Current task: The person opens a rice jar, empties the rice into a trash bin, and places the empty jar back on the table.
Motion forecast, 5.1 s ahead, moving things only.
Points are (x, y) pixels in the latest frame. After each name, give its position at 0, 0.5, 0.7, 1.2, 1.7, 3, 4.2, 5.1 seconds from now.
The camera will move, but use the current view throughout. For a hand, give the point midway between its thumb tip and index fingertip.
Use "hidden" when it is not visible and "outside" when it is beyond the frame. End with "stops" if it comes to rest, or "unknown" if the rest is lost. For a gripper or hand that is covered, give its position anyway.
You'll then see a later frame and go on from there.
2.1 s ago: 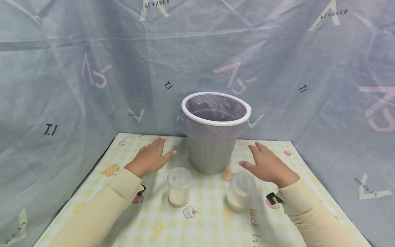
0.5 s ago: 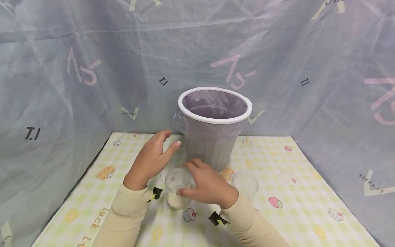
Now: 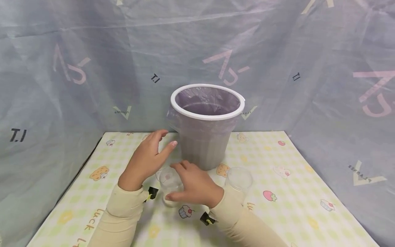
clear plastic rice jar: (172, 189) (175, 186) (179, 181) (186, 168) (192, 164) (197, 158) stops
clear plastic jar lid: (172, 176) (176, 173) (180, 168) (192, 157) (199, 153) (207, 149) (210, 151) (211, 151)
left hand: (172, 137) (173, 138) (174, 138) (179, 140) (184, 149) (199, 161) (194, 157) (194, 160)
right hand: (170, 181) (171, 176) (176, 169) (188, 156) (194, 151) (201, 146) (205, 141) (206, 146)

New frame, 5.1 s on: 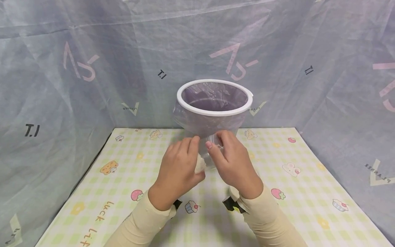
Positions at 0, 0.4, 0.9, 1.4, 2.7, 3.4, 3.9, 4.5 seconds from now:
clear plastic rice jar: (201, 155) (202, 157) (203, 160) (202, 164) (203, 160) (203, 161) stops
left hand: (199, 156) (199, 157) (200, 161) (201, 165) (200, 159) (201, 160) (201, 160) (203, 164)

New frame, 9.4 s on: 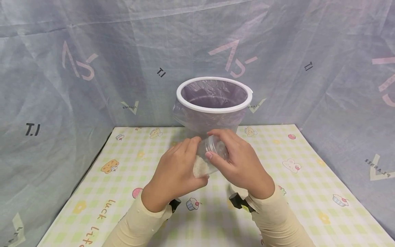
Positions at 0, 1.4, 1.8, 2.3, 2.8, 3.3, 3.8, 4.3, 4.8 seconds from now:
right hand: (208, 144) (211, 139) (211, 139) (211, 142) (211, 144) (212, 146) (215, 150) stops

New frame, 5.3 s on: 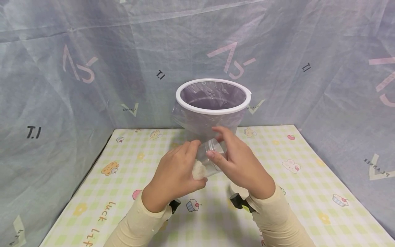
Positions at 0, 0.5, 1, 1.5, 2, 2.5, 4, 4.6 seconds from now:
clear plastic rice jar: (202, 161) (201, 161) (201, 161) (201, 161) (200, 159) (201, 155) (197, 127) (193, 125)
clear plastic jar lid: (215, 150) (216, 150) (217, 149) (217, 148) (224, 144) (228, 140) (236, 138) (230, 144)
left hand: (202, 162) (201, 162) (201, 161) (200, 161) (200, 159) (200, 157) (195, 129) (193, 128)
right hand: (210, 140) (209, 146) (209, 146) (210, 145) (217, 140) (221, 137) (227, 134) (221, 140)

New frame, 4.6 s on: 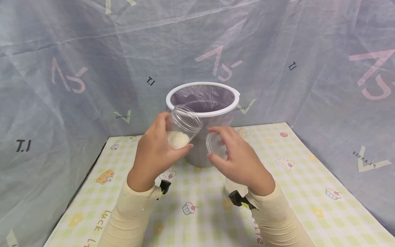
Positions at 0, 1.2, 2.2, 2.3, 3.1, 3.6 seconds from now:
clear plastic rice jar: (181, 129) (166, 132) (165, 132) stops
clear plastic jar lid: (216, 145) (189, 175) (186, 195) stops
left hand: (182, 132) (168, 134) (167, 134) stops
right hand: (210, 142) (183, 176) (183, 196) (183, 197) (184, 171) (205, 111)

